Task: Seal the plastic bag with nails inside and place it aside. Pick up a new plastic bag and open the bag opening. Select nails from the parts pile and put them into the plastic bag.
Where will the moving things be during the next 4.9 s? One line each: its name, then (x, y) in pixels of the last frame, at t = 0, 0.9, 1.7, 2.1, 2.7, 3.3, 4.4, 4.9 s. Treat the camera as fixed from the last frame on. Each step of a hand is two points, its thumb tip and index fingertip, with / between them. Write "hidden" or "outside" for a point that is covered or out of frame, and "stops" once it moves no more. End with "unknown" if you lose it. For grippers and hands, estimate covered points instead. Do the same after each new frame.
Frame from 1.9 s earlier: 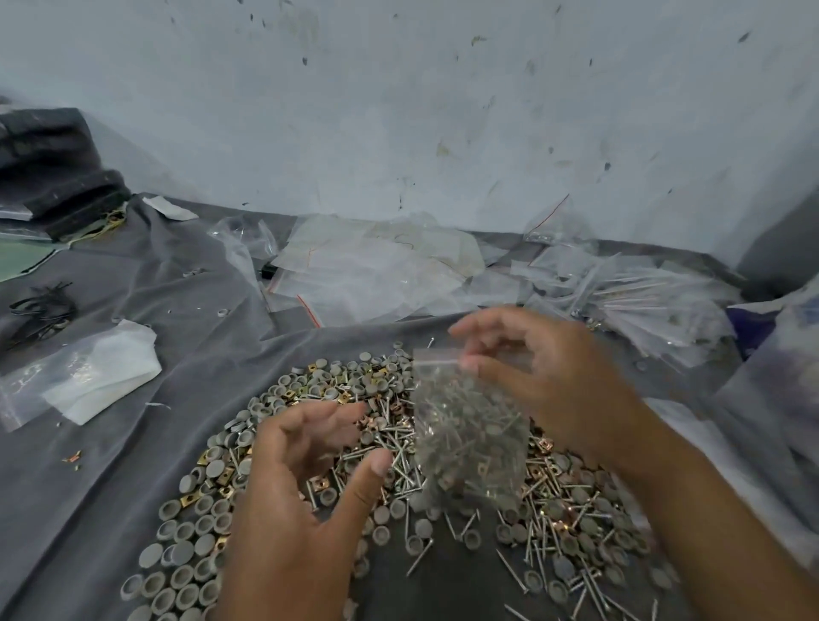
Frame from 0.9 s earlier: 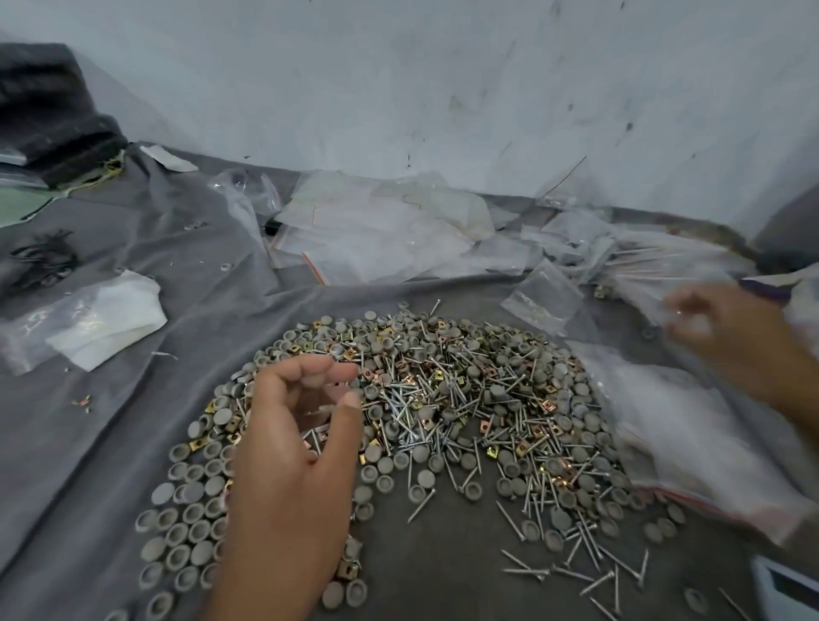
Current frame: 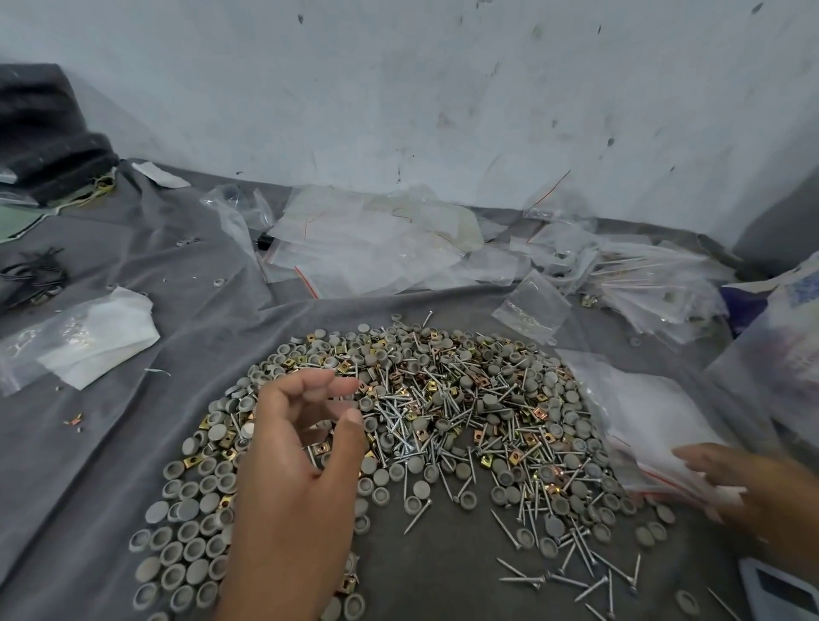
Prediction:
small clear zip bag: (646, 429) (640, 456) (392, 453) (394, 432) (407, 449) (394, 418) (338, 396) (399, 424)
bunch of grey plastic caps: hidden hidden hidden hidden hidden hidden (406, 331) (450, 420)
left hand: (353, 410)/(339, 382) (455, 455)/(411, 386) (361, 428)/(337, 401) (419, 443)/(372, 391) (389, 426)/(382, 425) (372, 456)/(406, 427) (374, 410)/(362, 383) (432, 453)/(417, 409)
right hand: (718, 522)/(667, 474) (638, 408)/(599, 378) (458, 443)/(437, 421) (434, 433)/(419, 451) (423, 448)/(426, 447) (409, 387)/(407, 394) (404, 327)/(405, 326) (441, 430)/(430, 417)

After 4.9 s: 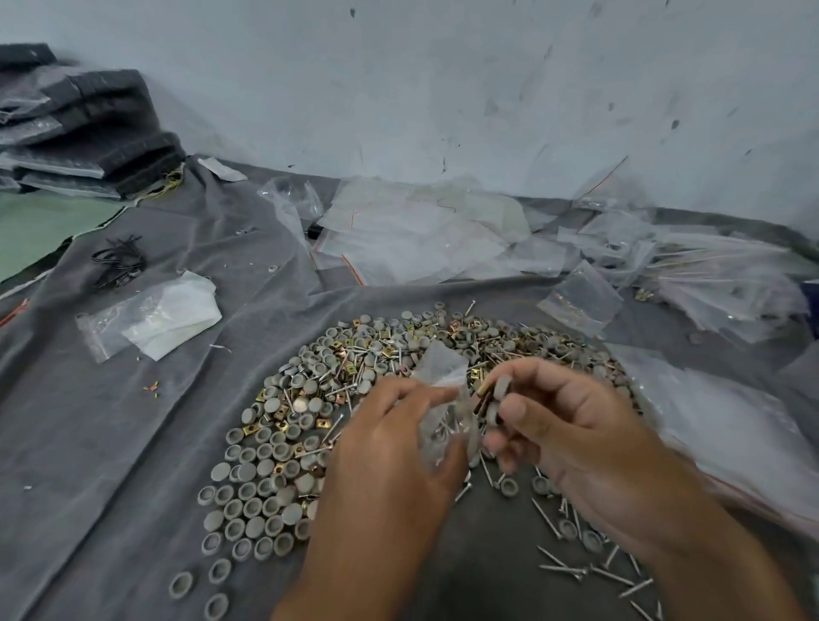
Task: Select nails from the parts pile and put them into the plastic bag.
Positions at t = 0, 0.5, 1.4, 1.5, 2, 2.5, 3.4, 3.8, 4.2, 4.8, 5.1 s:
small clear zip bag: (444, 403) (446, 410) (450, 421) (449, 421) (443, 434) (440, 423) (443, 426) (449, 435) stops
bunch of grey plastic caps: (499, 397) (515, 408) (469, 429) (468, 424) hidden hidden hidden hidden hidden hidden hidden
left hand: (476, 433)/(463, 390) (469, 447)/(461, 402) (472, 456)/(465, 411) (477, 454)/(465, 410) (473, 460)/(460, 420) (474, 452)/(454, 396) (476, 449)/(456, 394) (475, 470)/(463, 433) (480, 468)/(470, 442) (491, 464)/(468, 406) (491, 468)/(469, 408)
right hand: (490, 405)/(479, 394) (513, 409)/(506, 404) (446, 450)/(470, 417) (450, 446)/(469, 409) (456, 430)/(462, 418) (600, 413)/(604, 401) (623, 360)/(611, 372) (441, 451)/(448, 442) (442, 458)/(464, 446) (620, 424)/(608, 418) (620, 393)/(615, 386)

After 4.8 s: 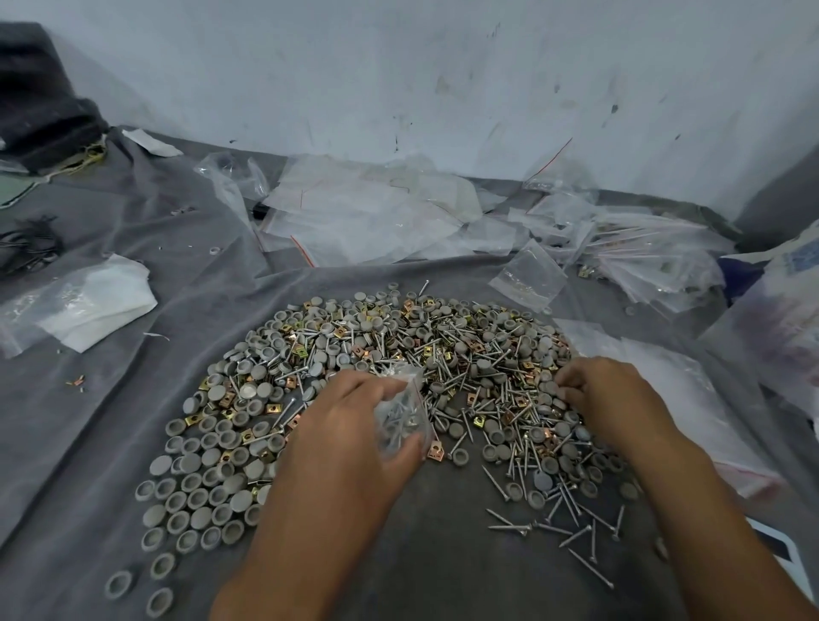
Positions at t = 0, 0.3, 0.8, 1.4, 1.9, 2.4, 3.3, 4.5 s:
left hand: (438, 435)/(416, 382) (438, 439)/(417, 384) (419, 442)/(413, 415) (438, 438)/(417, 383) (433, 437)/(415, 382) (432, 437)/(413, 379) (433, 441)/(414, 395) (434, 441)/(416, 383)
right hand: (561, 392)/(551, 387) (561, 363)/(556, 356) (401, 434)/(390, 422) (535, 382)/(533, 371) (469, 399)/(464, 388) (471, 404)/(471, 400) (432, 401)/(418, 388) (482, 409)/(484, 416)

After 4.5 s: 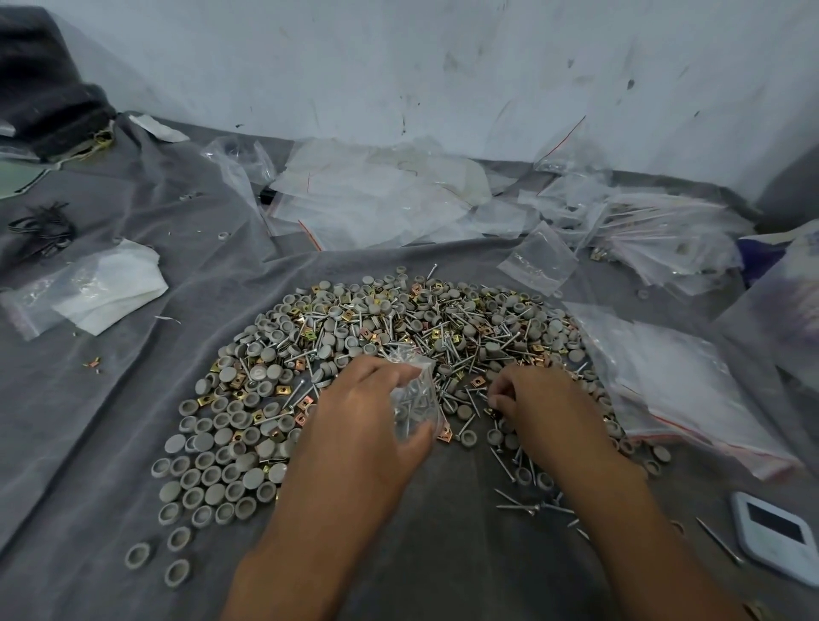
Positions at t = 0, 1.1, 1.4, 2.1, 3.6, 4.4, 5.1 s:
bunch of steel nails: hidden hidden hidden hidden hidden (454, 388) (469, 361)
right hand: (491, 390)/(493, 397) (480, 387)/(488, 386) (495, 393)/(504, 384) (477, 389)/(485, 382) (473, 384)/(464, 369) (461, 382)/(450, 381) (467, 357)/(453, 362)

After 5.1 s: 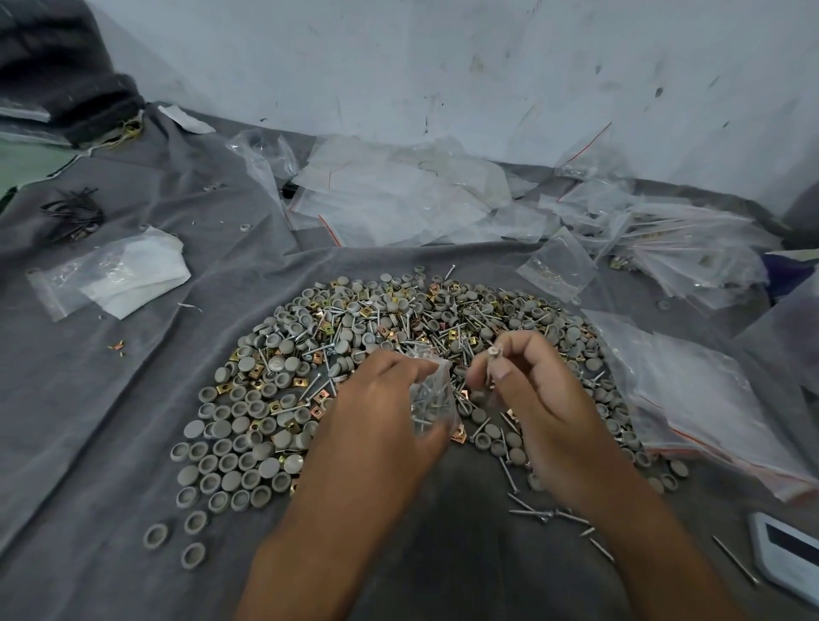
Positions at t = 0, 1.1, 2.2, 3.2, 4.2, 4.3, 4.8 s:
small clear zip bag: (433, 394) (396, 354) (427, 391) (418, 390) (431, 385) (431, 382) (436, 388)
bunch of brass square nuts: hidden (462, 434) (446, 382) (450, 378) hidden hidden hidden
left hand: (459, 414)/(439, 356) (426, 368)/(409, 314) (467, 398)/(458, 362) (442, 386)/(446, 388) (465, 401)/(464, 357) (463, 397)/(468, 351) (457, 399)/(468, 351)
right hand: (490, 360)/(475, 364) (444, 455)/(441, 424) (457, 378)/(453, 364) (462, 381)/(460, 367) (575, 357)/(573, 343) (568, 374)/(563, 355) (538, 376)/(550, 351)

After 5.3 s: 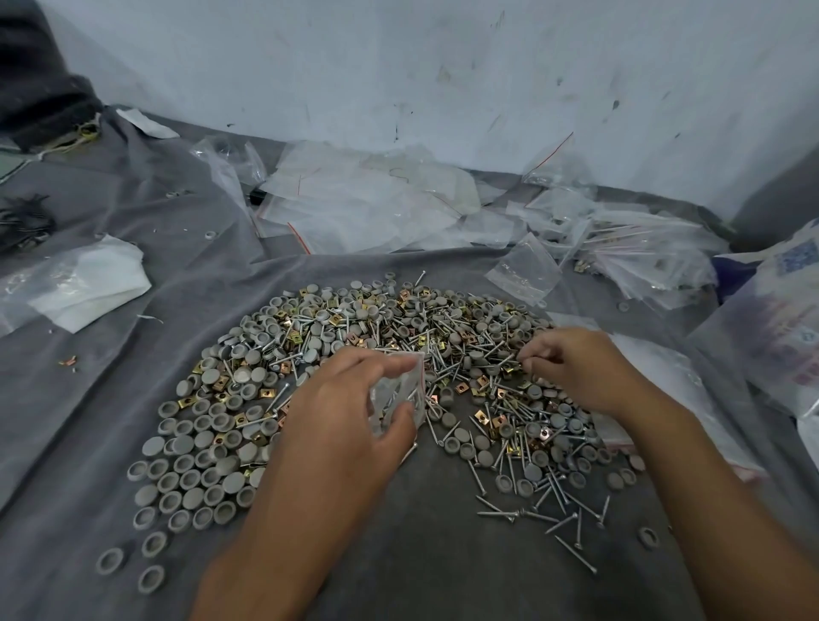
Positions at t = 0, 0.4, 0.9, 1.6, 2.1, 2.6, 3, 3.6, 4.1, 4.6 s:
small clear zip bag: (397, 393) (397, 393) (400, 393) (410, 403) (400, 407) (367, 384) (372, 390) (374, 388) (385, 403) (395, 400)
bunch of small brass fasteners: hidden hidden (522, 378) (443, 379) (411, 409) hidden hidden hidden hidden hidden
left hand: (418, 406)/(425, 355) (420, 405)/(427, 356) (418, 405)/(426, 357) (442, 416)/(438, 367) (430, 423)/(431, 378) (396, 398)/(393, 355) (402, 405)/(398, 354) (403, 407)/(401, 356) (411, 418)/(416, 378) (422, 415)/(421, 373)
right hand: (523, 363)/(518, 364) (519, 384)/(517, 377) (515, 383)/(527, 380) (438, 387)/(444, 373) (417, 402)/(419, 390) (455, 363)/(450, 351) (472, 396)/(469, 379) (462, 382)/(454, 370) (396, 393)/(392, 386) (413, 381)/(430, 381)

